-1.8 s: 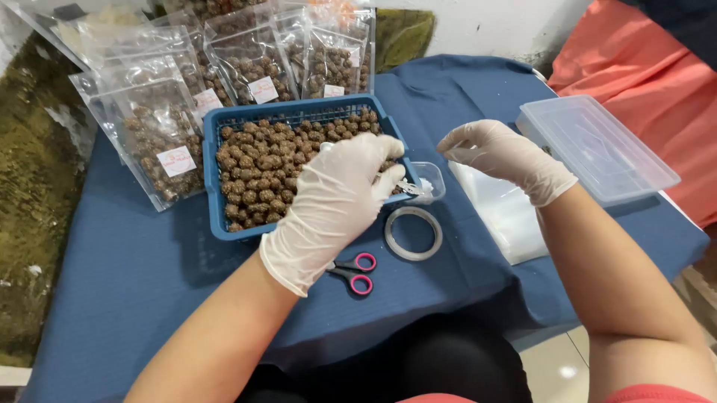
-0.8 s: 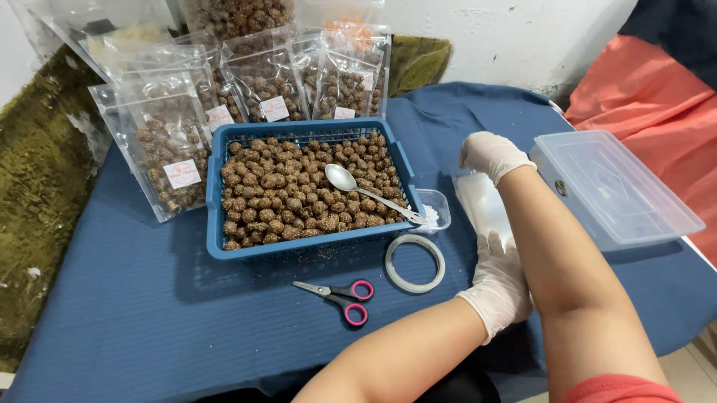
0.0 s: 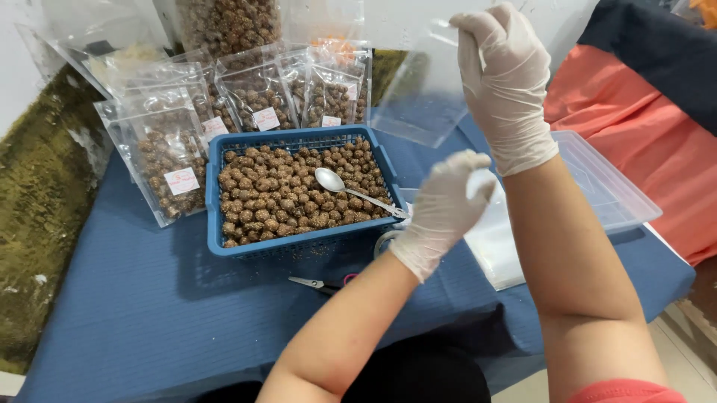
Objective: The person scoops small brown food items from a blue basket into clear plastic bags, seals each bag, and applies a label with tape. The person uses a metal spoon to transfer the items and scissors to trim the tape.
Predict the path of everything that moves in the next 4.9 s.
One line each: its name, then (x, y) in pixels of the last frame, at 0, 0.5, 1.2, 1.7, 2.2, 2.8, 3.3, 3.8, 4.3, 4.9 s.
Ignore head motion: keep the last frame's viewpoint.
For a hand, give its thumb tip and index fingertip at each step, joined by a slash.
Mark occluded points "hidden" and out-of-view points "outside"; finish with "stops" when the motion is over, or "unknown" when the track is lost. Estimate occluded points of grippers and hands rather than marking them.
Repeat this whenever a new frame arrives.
clear plastic zip bag: (426, 84) outside (60, 354) (35, 363) (49, 360) (66, 360) (41, 287) (66, 263) (57, 269) (61, 273)
metal spoon: (351, 191) (351, 191) (351, 191) (351, 191) (351, 191) (351, 191) (351, 187) (346, 152) (320, 164) (272, 164)
left hand: (490, 181)/(489, 160) (303, 278)/(221, 170) (278, 286)/(207, 198) (282, 284)/(223, 201) (289, 279)/(240, 205) (285, 284)/(259, 225) (238, 189)/(212, 145) (249, 194)/(222, 157) (248, 195)/(222, 158) (254, 196)/(226, 157)
right hand: (469, 25)/(459, 21) (253, 193)/(239, 189) (247, 228)/(234, 219) (250, 240)/(247, 206) (251, 249)/(258, 213) (233, 263)/(246, 213) (365, 199)/(361, 190) (365, 151)/(358, 149) (325, 166)/(314, 164) (281, 152)/(271, 157)

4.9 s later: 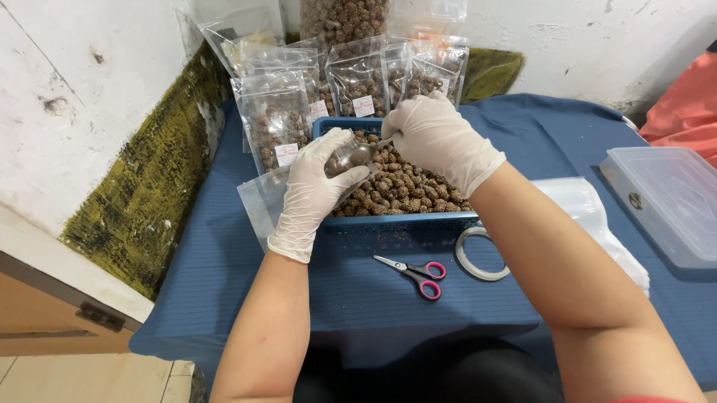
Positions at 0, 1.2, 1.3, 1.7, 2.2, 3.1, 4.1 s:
metal spoon: (375, 147) (423, 162) (424, 159) (413, 133) (441, 136) (431, 146) (447, 163)
left hand: (371, 171)/(348, 132) (371, 171)/(349, 134) (371, 170)/(348, 133) (372, 173)/(349, 133) (369, 170)/(352, 132) (372, 174)/(349, 133) (362, 158)/(336, 117)
right hand: (399, 132)/(387, 137) (434, 158)/(424, 159) (435, 154)/(425, 155) (437, 131)/(426, 130) (471, 130)/(462, 125) (445, 144)/(436, 143) (471, 157)/(460, 152)

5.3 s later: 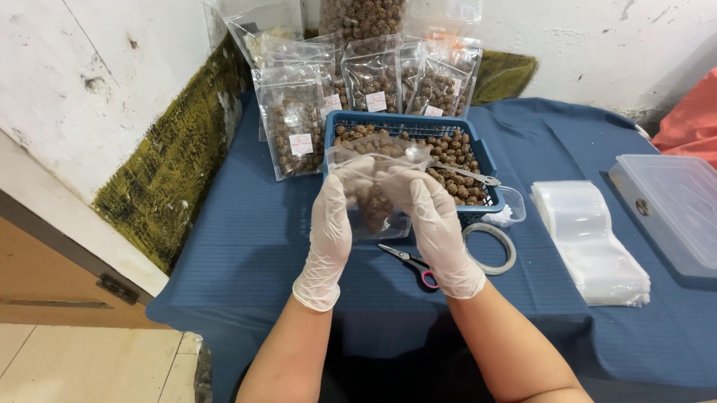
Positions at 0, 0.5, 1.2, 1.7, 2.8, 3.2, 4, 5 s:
clear plastic zip bag: (375, 188) (358, 212) (488, 139) (488, 141) (373, 177) (366, 183) (340, 183) (338, 184)
metal spoon: (450, 169) (450, 169) (450, 169) (450, 169) (450, 169) (450, 169) (445, 162) (438, 150)
left hand: (340, 170)/(361, 151) (285, 167)/(306, 139) (387, 192)/(394, 180) (394, 193)/(409, 185) (376, 190)/(354, 147) (373, 205)/(368, 168) (340, 194)/(333, 164) (339, 194)/(335, 163)
right hand: (415, 179)/(391, 173) (390, 198)/(370, 190) (540, 157)/(525, 132) (542, 161)/(527, 136) (419, 179)/(407, 160) (417, 175)/(410, 164) (469, 173)/(469, 169) (456, 147)/(461, 145)

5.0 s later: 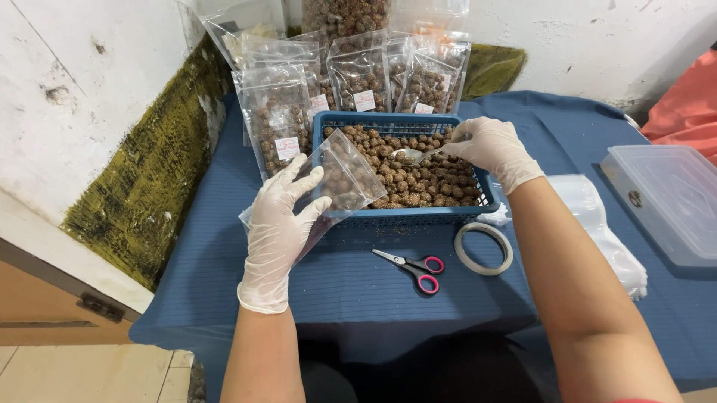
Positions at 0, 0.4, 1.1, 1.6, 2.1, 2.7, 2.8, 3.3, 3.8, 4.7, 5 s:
metal spoon: (428, 154) (407, 141) (448, 130) (437, 152) (407, 141) (387, 159) (391, 154) (403, 127) (422, 158) (373, 156) (421, 145)
right hand: (447, 147)/(452, 144) (437, 138)/(440, 131) (478, 119)/(479, 122) (449, 146)/(453, 148) (438, 133)/(441, 131) (418, 151)/(422, 149) (425, 143)/(428, 144) (434, 124)/(441, 119) (436, 154)/(444, 150) (402, 148)/(408, 142) (445, 133)/(458, 133)

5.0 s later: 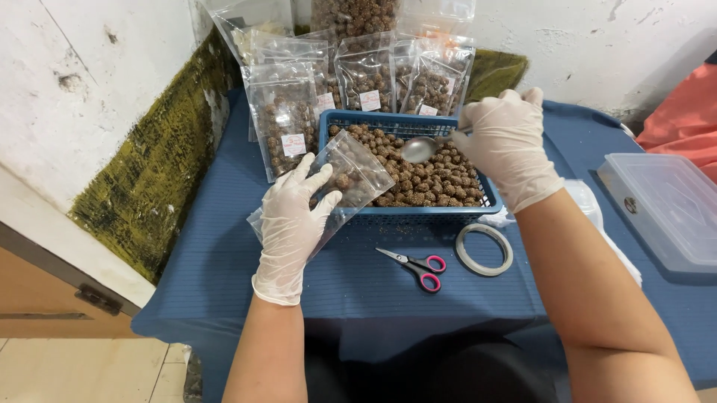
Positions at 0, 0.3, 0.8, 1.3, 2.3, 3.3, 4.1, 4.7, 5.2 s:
clear plastic zip bag: (333, 191) (332, 192) (333, 191) (333, 192) (389, 207) (400, 190) (417, 184) (416, 187) (416, 191)
metal spoon: (438, 142) (453, 167) (433, 151) (393, 147) (460, 181) stops
left hand: (337, 194)/(330, 167) (337, 194)/(331, 168) (337, 195)/(331, 168) (338, 196)/(331, 168) (359, 218)/(353, 191) (382, 234)/(373, 186) (415, 229)/(409, 200) (405, 228)/(398, 204) (399, 246)/(395, 199)
right hand: (454, 134)/(466, 134) (474, 157)/(478, 155) (453, 145)/(458, 142) (409, 143)/(419, 137) (416, 197)/(410, 188) (433, 188)/(425, 178) (403, 231)/(406, 207) (396, 230)/(398, 209) (411, 212)/(412, 172)

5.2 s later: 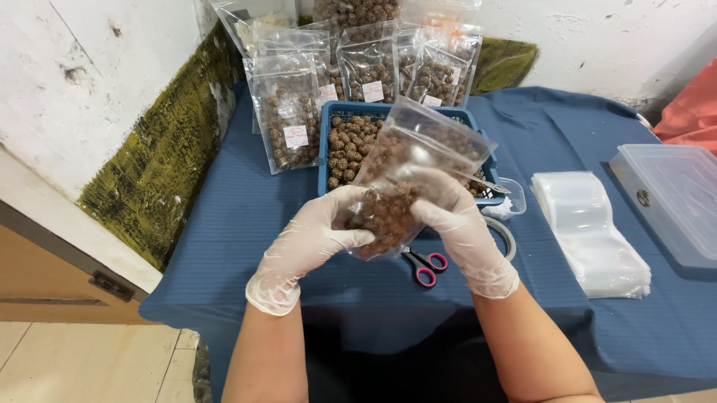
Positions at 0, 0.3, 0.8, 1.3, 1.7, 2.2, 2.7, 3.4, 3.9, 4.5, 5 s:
clear plastic zip bag: (409, 181) (361, 195) (358, 193) (353, 194) (345, 193) (323, 184) (327, 192) stops
metal spoon: (457, 174) (457, 174) (457, 174) (444, 167) (449, 161) (437, 144) (427, 147) (419, 122) (414, 150) (399, 146) (437, 129)
left hand: (390, 236)/(389, 190) (328, 216)/(298, 151) (380, 215)/(367, 152) (367, 204)/(360, 161) (357, 194)/(347, 154) (331, 185)/(322, 154) (345, 188)/(336, 161) stops
right hand: (404, 202)/(406, 163) (418, 184)/(410, 170) (425, 177)/(413, 164) (467, 168)/(460, 160) (476, 167)/(470, 165) (460, 143)/(453, 143) (451, 144)/(444, 142) (441, 118)/(443, 119) (433, 146)/(427, 141) (424, 140)/(417, 136) (463, 126)/(461, 127)

